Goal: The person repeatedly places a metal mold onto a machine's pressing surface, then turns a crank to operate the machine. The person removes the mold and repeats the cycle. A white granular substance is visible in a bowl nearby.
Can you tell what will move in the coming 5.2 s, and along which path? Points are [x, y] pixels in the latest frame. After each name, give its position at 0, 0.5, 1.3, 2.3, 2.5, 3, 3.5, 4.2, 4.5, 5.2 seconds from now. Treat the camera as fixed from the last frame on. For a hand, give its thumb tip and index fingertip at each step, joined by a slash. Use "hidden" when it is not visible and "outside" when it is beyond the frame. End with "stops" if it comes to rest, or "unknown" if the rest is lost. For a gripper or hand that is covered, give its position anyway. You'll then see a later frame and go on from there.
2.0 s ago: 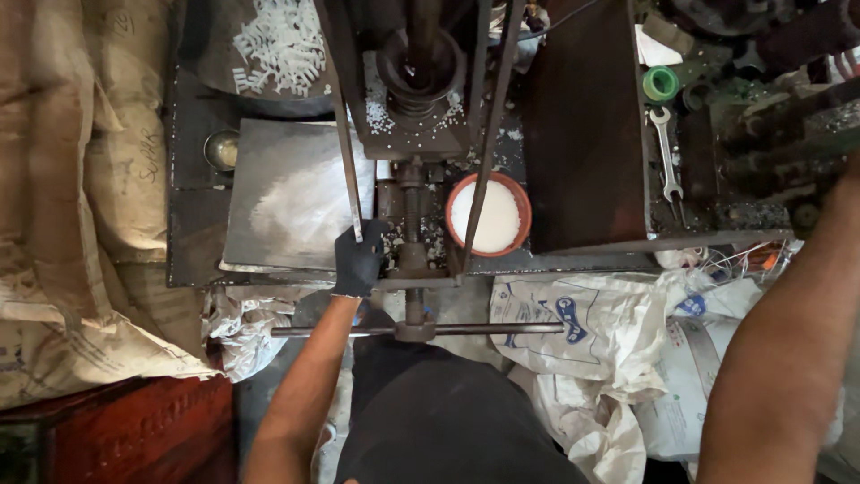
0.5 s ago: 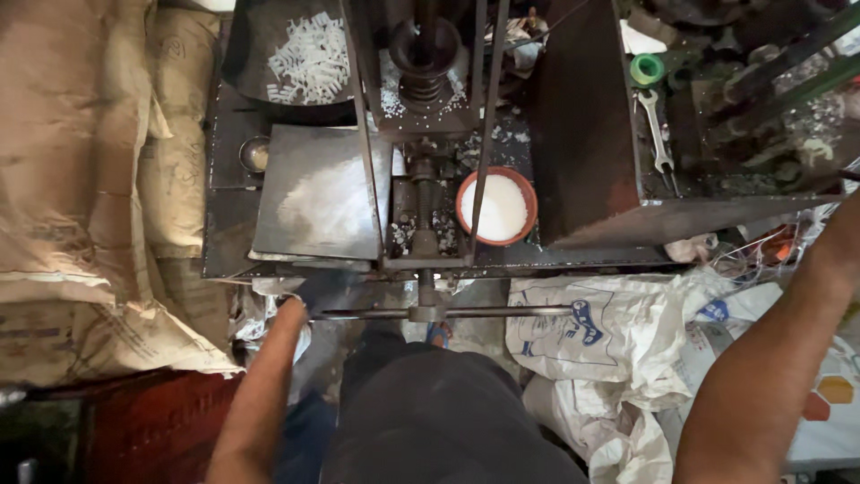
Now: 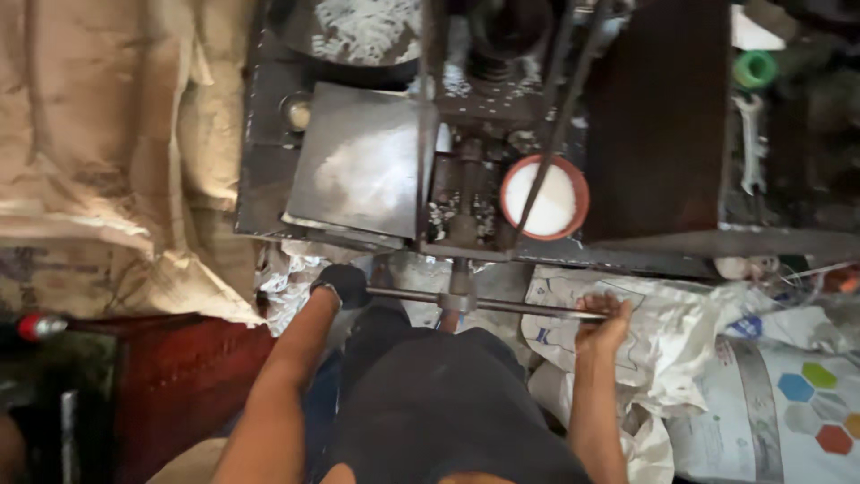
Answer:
metal mold block with pins: [445, 138] [445, 138] hidden hidden hidden [341, 136] [334, 132] [349, 134] stops
flat metal mold end plate: hidden hidden hidden hidden hidden [351, 152] [345, 156] [388, 158] hidden hidden
left hand: [366, 295]/[355, 289] [372, 284]/[364, 281] [369, 201]/[377, 203] [430, 146]/[429, 118] [429, 136]/[426, 105] [343, 161]/[329, 128] [295, 183]/[299, 178] [384, 171]/[382, 153] [423, 141]/[424, 127] [359, 161]/[364, 115]
right hand: [632, 298]/[615, 297] [646, 314]/[625, 321] [333, 260]/[338, 261] [496, 151]/[489, 154] [491, 155]/[485, 159] [430, 174]/[431, 175] [322, 161]/[370, 132] [393, 185]/[400, 176] [456, 185]/[462, 183] [458, 187]/[461, 185]

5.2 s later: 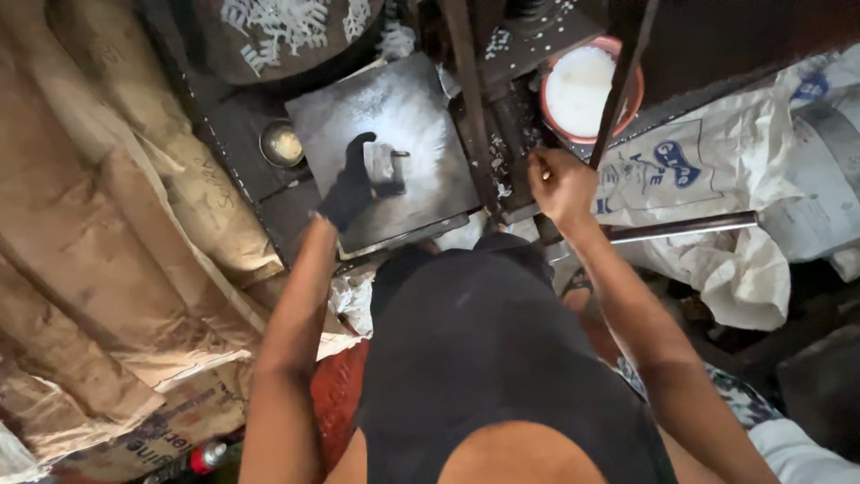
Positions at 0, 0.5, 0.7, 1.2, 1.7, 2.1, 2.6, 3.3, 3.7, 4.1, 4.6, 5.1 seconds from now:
metal mold block with pins: [380, 165] [393, 183] [397, 185] [419, 169] [404, 180] [369, 185] [377, 180] [374, 177] [374, 193] [368, 185] stops
left hand: [401, 183]/[372, 133] [383, 163]/[389, 154] [393, 169]/[397, 150] [433, 191]/[421, 137] [407, 216]/[395, 152] [339, 171]/[339, 160] [338, 166]/[340, 157] [377, 223]/[326, 187] [363, 212]/[330, 199] [364, 211]/[339, 207] [450, 140]/[438, 119] [447, 149]/[431, 134]
right hand: [534, 154]/[535, 149] [538, 154]/[539, 150] [539, 155]/[540, 150] [534, 154]/[538, 148] [523, 177]/[525, 167] [384, 206]/[387, 203] [406, 195]/[404, 195] [340, 92]/[330, 71] [355, 179]/[336, 173] [356, 189]/[340, 179] [526, 162]/[532, 159] [513, 177]/[515, 173]

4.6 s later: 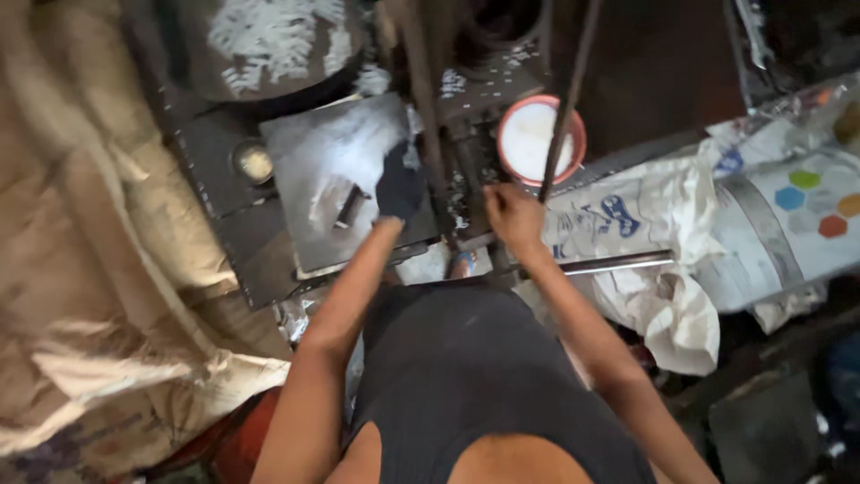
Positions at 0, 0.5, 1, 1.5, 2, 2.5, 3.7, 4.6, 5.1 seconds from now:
steel T-bar crank handle: [511, 276] [511, 276] [511, 276] [511, 276] [511, 276] [511, 276] [474, 273] [470, 282] [493, 259]
metal mold block with pins: [337, 204] [337, 204] [337, 204] [344, 188] [394, 122] [421, 114] [399, 116] stops
flat metal mold end plate: hidden [408, 158] [361, 208] [333, 199] [383, 136] hidden hidden hidden hidden
left hand: [416, 166]/[406, 147] [412, 173]/[398, 159] [305, 242]/[293, 229] [338, 216]/[305, 191] [382, 156]/[358, 119] [400, 128]/[387, 111] [366, 226]/[372, 223] [396, 311]/[376, 313] [429, 201]/[422, 186]
right hand: [483, 189]/[487, 187] [470, 201]/[472, 198] [346, 219]/[368, 187] [374, 224]/[371, 216] [469, 186]/[473, 182] [468, 185]/[472, 182] [491, 242]/[493, 245] [644, 199]/[607, 208] [642, 173]/[620, 187]

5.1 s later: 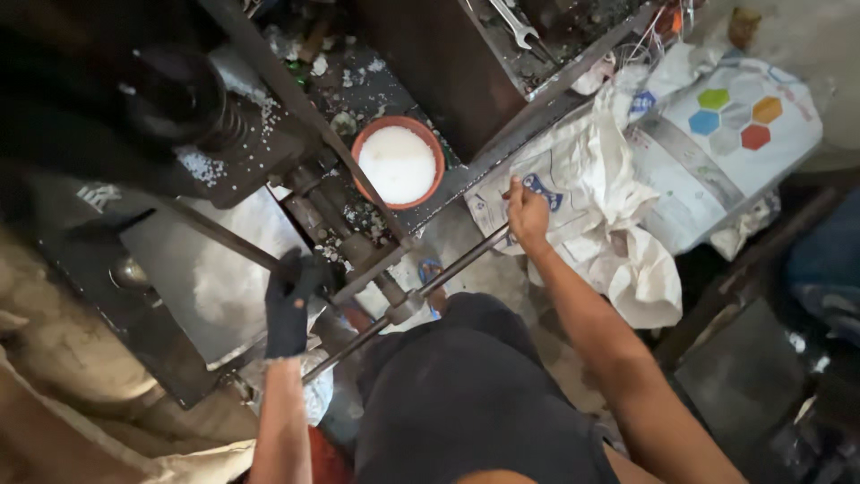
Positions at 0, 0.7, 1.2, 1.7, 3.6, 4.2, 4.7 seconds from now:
steel T-bar crank handle: [404, 308] [443, 308] [443, 308] [443, 308] [429, 300] [454, 295] [462, 295]
left hand: [313, 278]/[305, 265] [348, 248]/[353, 246] [349, 247]/[357, 243] [346, 247]/[355, 243] [366, 365]/[347, 363] [371, 364]/[363, 365] [390, 348]/[375, 356]
right hand: [520, 179]/[511, 195] outside outside outside [728, 9]/[723, 5] [575, 185]/[564, 202] [403, 397]/[405, 402]

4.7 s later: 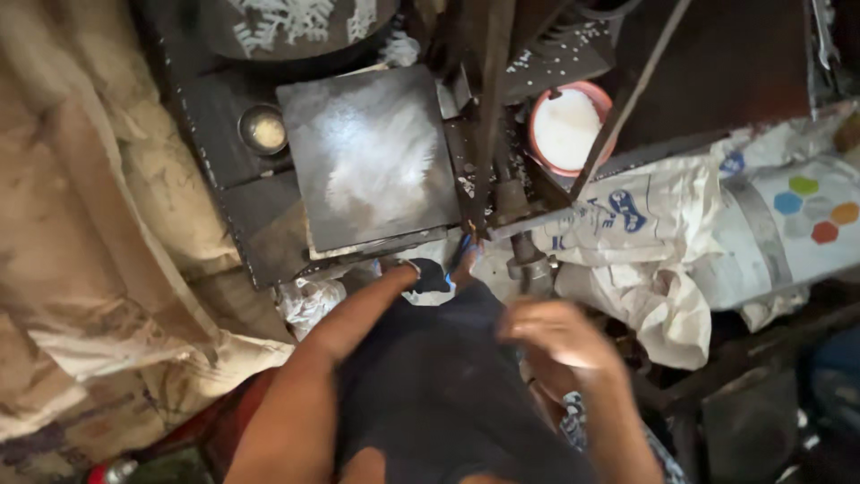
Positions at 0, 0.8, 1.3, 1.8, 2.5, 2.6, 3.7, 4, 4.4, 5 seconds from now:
metal mold block with pins: [454, 91] hidden hidden [406, 147] [382, 171] [380, 171] [365, 172] [365, 172] [365, 172] [376, 165]
flat metal mold end plate: hidden hidden hidden [410, 162] [391, 184] [389, 183] [386, 192] [413, 205] [431, 133] hidden
left hand: [448, 290]/[428, 293] [417, 194]/[416, 189] [449, 132]/[430, 115] [409, 166]/[384, 138] [391, 194]/[356, 165] [390, 194]/[355, 166] [346, 254]/[341, 234] [417, 226]/[398, 194] [442, 139]/[432, 119] [400, 133]/[394, 113]
right hand: [521, 333]/[515, 338] [519, 165]/[509, 187] [517, 108]/[506, 114] [504, 110]/[503, 106] [522, 128]/[529, 106] [544, 120]/[546, 103] [369, 213]/[399, 155] [407, 229]/[423, 184] [524, 169]/[527, 165] [524, 169]/[528, 166]

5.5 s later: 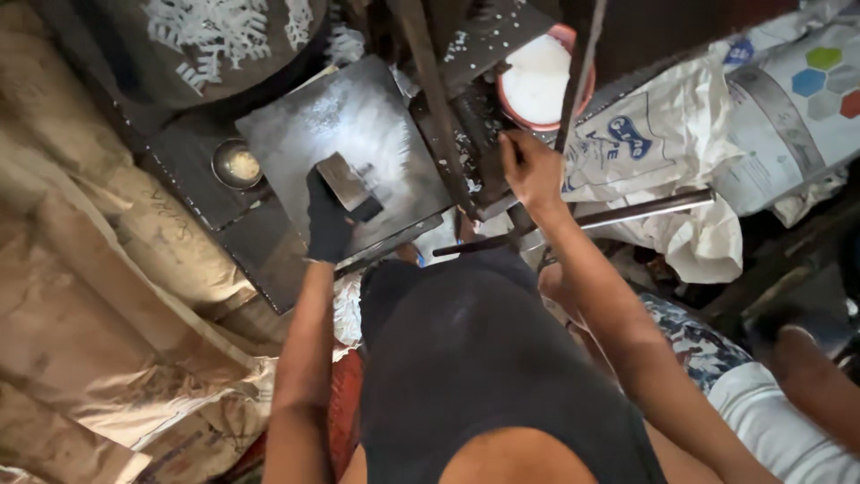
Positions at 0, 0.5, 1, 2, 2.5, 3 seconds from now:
metal mold block with pins: [345, 184] [384, 171] [396, 168] [343, 201] [332, 188] [329, 200]
left hand: [370, 200]/[334, 165] [404, 208]/[371, 143] [406, 190]/[392, 143] [311, 181]/[312, 173] [291, 200]/[288, 185] [363, 223]/[296, 203]
right hand: [506, 136]/[508, 133] [503, 142]/[508, 139] [502, 141]/[508, 138] [364, 200]/[364, 205] [406, 193]/[401, 196] [339, 179]/[297, 148]

